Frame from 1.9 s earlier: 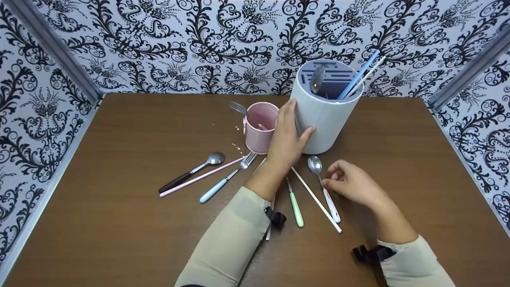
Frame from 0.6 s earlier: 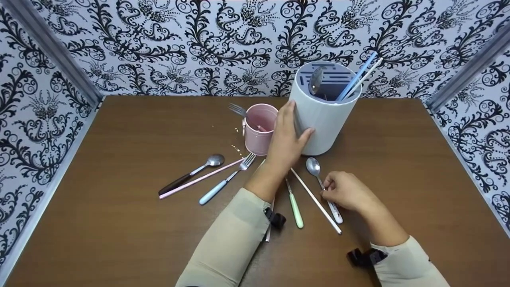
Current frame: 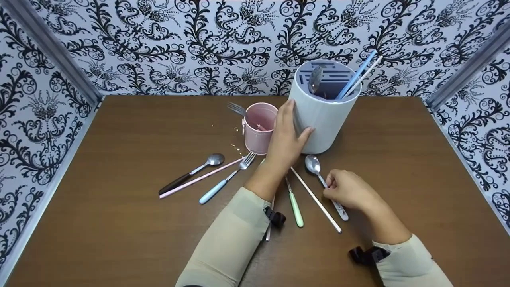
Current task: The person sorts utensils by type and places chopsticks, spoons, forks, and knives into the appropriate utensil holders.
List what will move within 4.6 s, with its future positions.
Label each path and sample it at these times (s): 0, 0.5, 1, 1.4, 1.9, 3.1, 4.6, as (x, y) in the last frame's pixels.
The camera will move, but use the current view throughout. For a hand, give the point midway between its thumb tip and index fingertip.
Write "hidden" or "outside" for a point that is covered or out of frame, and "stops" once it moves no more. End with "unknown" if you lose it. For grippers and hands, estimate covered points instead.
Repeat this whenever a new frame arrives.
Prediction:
white-handled spoon: (326, 187) (326, 184) (328, 178) (330, 169) (343, 144) (383, 57) (323, 80)
right hand: (330, 192) (330, 188) (330, 183) (331, 176) (342, 150) (377, 61) (321, 91)

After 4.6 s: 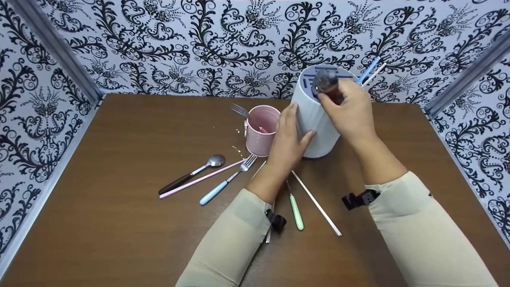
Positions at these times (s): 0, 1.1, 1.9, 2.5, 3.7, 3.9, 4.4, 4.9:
white-handled spoon: (326, 84) (327, 96) stops
white chopstick: (317, 203) (317, 203) (317, 203) (317, 203) (319, 199) (321, 196) (328, 194) (344, 190)
right hand: (324, 95) (341, 100) (321, 164) (309, 190) (319, 201) (323, 200) (330, 198) (345, 194)

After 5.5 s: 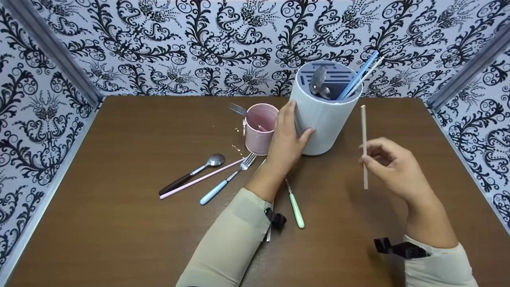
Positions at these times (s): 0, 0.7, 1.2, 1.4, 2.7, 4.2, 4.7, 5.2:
white chopstick: (365, 147) (396, 93) (422, 61) (421, 58) (366, 78) stops
right hand: (363, 157) (381, 106) (410, 64) (403, 65) (365, 86) (352, 131) (332, 147) (321, 156)

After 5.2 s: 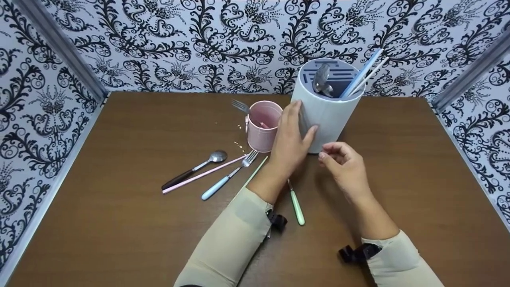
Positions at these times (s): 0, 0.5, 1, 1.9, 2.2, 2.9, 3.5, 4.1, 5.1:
green-handled fork: (292, 193) (292, 193) (292, 193) (294, 190) (295, 189) (298, 182) (300, 162) (293, 106) (269, 106)
left hand: (309, 115) (291, 123) (253, 126) (263, 123) stops
right hand: (323, 154) (311, 161) (298, 176) (292, 191) (295, 192) (301, 186) (303, 167) (293, 113) (272, 115)

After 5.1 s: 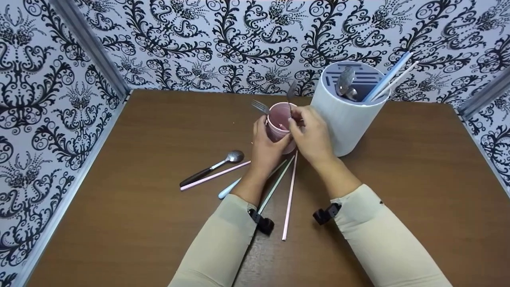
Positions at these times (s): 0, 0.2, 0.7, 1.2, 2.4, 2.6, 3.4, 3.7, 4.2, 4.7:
green-handled fork: (289, 108) (285, 111) (269, 119) (266, 115) stops
left hand: (281, 126) (281, 126) (281, 126) (282, 127) (281, 127) (281, 127) (271, 120) (262, 115) (291, 104) (306, 102)
right hand: (292, 117) (289, 120) (285, 123) (285, 123) (305, 144) (307, 148) (314, 158) (314, 159) (305, 169) (293, 193)

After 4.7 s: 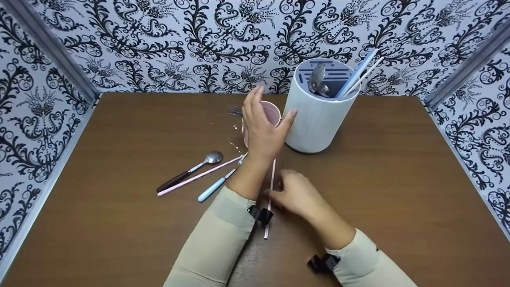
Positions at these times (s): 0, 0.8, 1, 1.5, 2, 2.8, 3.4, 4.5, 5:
pink chopstick: (271, 194) (285, 193) (293, 189) (302, 181) (313, 181) (342, 171) (366, 123) (401, 54) (378, 62)
left hand: (281, 100) (285, 108) (288, 107) (300, 102) stops
right hand: (273, 191) (286, 192) (293, 190) (305, 186) (313, 183) (344, 178) (356, 135) (380, 67) (361, 77)

